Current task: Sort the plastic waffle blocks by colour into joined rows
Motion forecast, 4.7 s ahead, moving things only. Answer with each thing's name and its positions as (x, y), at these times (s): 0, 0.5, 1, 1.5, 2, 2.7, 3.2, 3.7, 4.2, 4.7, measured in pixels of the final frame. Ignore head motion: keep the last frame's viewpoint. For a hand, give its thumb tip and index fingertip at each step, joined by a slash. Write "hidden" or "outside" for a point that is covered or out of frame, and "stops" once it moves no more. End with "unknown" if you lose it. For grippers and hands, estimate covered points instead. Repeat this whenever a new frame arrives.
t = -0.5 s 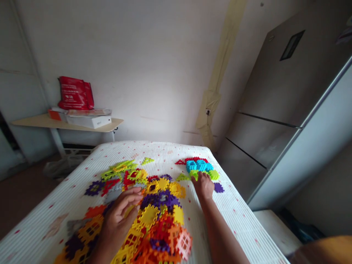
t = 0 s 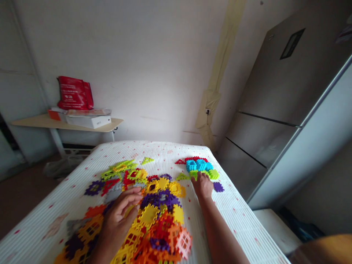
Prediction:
lime green triangle block: (147, 161) (147, 161) (147, 161) (149, 159) (144, 154) (132, 164) (129, 166) (136, 184) (141, 207) (144, 201)
bunch of lime green blocks: (119, 169) (119, 169) (119, 169) (119, 169) (119, 169) (131, 165) (130, 166) (133, 182) (133, 214) (132, 209)
left hand: (137, 204)/(140, 201) (138, 203)/(141, 200) (130, 177)/(133, 176) (150, 159)/(149, 156) (144, 156)/(142, 153) (134, 167)/(134, 163) (133, 166)/(133, 163) (130, 191)/(141, 181) (135, 220)/(142, 196) (127, 219)/(133, 212)
right hand: (194, 177)/(197, 177) (194, 177)/(197, 177) (190, 174)/(190, 178) (187, 176)/(186, 180) (186, 176)/(185, 179) (186, 177)/(184, 180) (186, 177)/(184, 180) (185, 177)/(184, 180) (185, 179)/(184, 182) (154, 205)/(151, 202)

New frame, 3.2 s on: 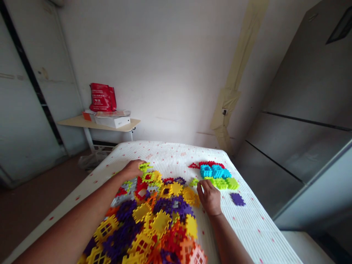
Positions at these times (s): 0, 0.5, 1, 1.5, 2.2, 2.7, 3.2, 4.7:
lime green triangle block: (144, 166) (149, 186) (152, 214) (155, 208) (183, 190) (197, 182) (196, 182) (194, 183)
bunch of lime green blocks: (144, 169) (144, 193) (141, 235) (141, 224) (149, 217) (153, 208) (152, 209) (138, 220)
left hand: (148, 166)/(147, 163) (143, 194)/(154, 184) (148, 226)/(155, 200) (139, 222)/(146, 216) (141, 220)/(147, 202) (143, 221)/(147, 210) (142, 220)/(147, 211) (135, 210)/(138, 208)
right hand: (201, 184)/(198, 187) (200, 184)/(198, 187) (200, 186)/(198, 189) (166, 212)/(163, 209) (183, 193)/(180, 193) (204, 185)/(200, 183) (204, 186)/(200, 184) (199, 185)/(196, 184)

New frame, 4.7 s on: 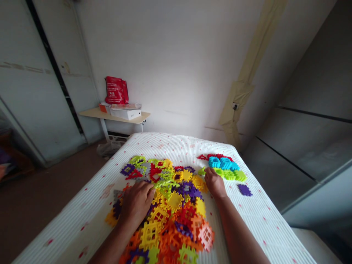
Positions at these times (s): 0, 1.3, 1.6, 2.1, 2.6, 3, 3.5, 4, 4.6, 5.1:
lime green triangle block: hidden (176, 179) (203, 169) (204, 170) (204, 171) (204, 171) (203, 171) (206, 171) (206, 171) hidden
lime green triangle block: hidden hidden hidden hidden hidden hidden hidden (172, 182) (176, 175) (206, 170)
left hand: (152, 189)/(154, 188) (159, 193)/(161, 186) (158, 192)/(160, 187) (158, 192)/(161, 188) (159, 192)/(160, 188) (159, 192)/(161, 188) (159, 191)/(164, 184) (162, 194)/(168, 186) (161, 194)/(166, 185) (161, 195)/(164, 188)
right hand: (208, 174)/(204, 173) (183, 181)/(177, 177) (210, 171)/(206, 168) (211, 172)/(208, 172) (211, 173)/(207, 170) (211, 173)/(207, 170) (208, 172)/(204, 167) (177, 187)/(174, 185) (185, 177)/(180, 174) (213, 171)/(209, 168)

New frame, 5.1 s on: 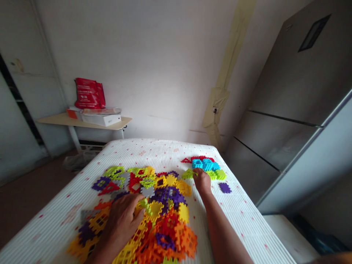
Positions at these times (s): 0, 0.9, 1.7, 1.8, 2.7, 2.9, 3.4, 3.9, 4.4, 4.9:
bunch of lime green blocks: (145, 205) (146, 200) (145, 197) (145, 197) (146, 200) (145, 201) (141, 206) (137, 202) (141, 213) (150, 187)
left hand: (140, 207)/(143, 199) (139, 204)/(144, 200) (136, 204)/(141, 197) (136, 204)/(141, 197) (135, 205)/(142, 201) (135, 205)/(140, 204) (131, 205)/(138, 201) (132, 204)/(131, 199) (136, 205)/(133, 202) (132, 202)/(132, 193)
right hand: (195, 174)/(192, 171) (195, 174)/(192, 173) (194, 176)/(191, 171) (194, 177)/(191, 171) (179, 175)/(177, 175) (159, 191)/(158, 192) (146, 216)/(143, 208) (142, 215)/(140, 209) (150, 206)/(141, 206) (165, 190)/(158, 187)

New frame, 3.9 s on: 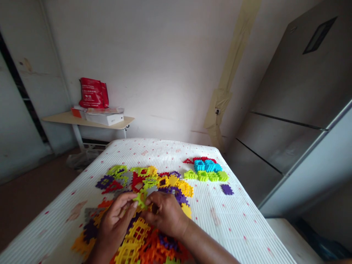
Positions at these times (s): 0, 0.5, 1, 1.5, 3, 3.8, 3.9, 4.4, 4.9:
bunch of lime green blocks: (141, 201) (145, 212) (154, 187) (191, 174) (186, 175) (186, 177) (186, 177) (188, 176) (190, 176)
left hand: (136, 203)/(135, 198) (139, 204)/(137, 201) (136, 201)/(135, 192) (138, 201)/(137, 193) (136, 202)/(136, 193) (134, 202)/(135, 194) (132, 201)/(134, 194) (147, 188)/(150, 182) (150, 183)/(153, 183)
right hand: (145, 215)/(144, 208) (153, 206)/(144, 205) (168, 190)/(161, 187) (197, 174)/(194, 172) (190, 177)/(186, 174) (190, 177)/(187, 175) (192, 177)/(186, 173) (186, 189)/(180, 177) (193, 183)/(190, 174)

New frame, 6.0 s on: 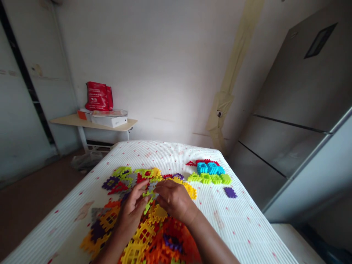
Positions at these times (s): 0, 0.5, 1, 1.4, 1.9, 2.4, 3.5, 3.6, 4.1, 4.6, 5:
lime green triangle block: (150, 197) (151, 202) (197, 172) (195, 176) stops
lime green square window block: (122, 172) (122, 172) (122, 172) (122, 172) (122, 172) (122, 172) (122, 172) (122, 172) (129, 171) (135, 170) (140, 168)
left hand: (148, 194)/(148, 182) (153, 195)/(150, 183) (149, 194)/(145, 185) (149, 194)/(146, 187) (148, 195)/(146, 186) (148, 195)/(146, 187) (123, 171)/(121, 169) (121, 169)/(119, 167) (127, 167)/(125, 165) unknown
right hand: (158, 198)/(152, 195) (158, 205)/(149, 203) (204, 175)/(199, 169) (202, 179)/(197, 172) (202, 179)/(197, 172) (198, 180)/(196, 173) (199, 170)/(198, 164) (200, 170)/(198, 164) (198, 171)/(198, 166) (197, 172)/(196, 167) (193, 174)/(191, 169)

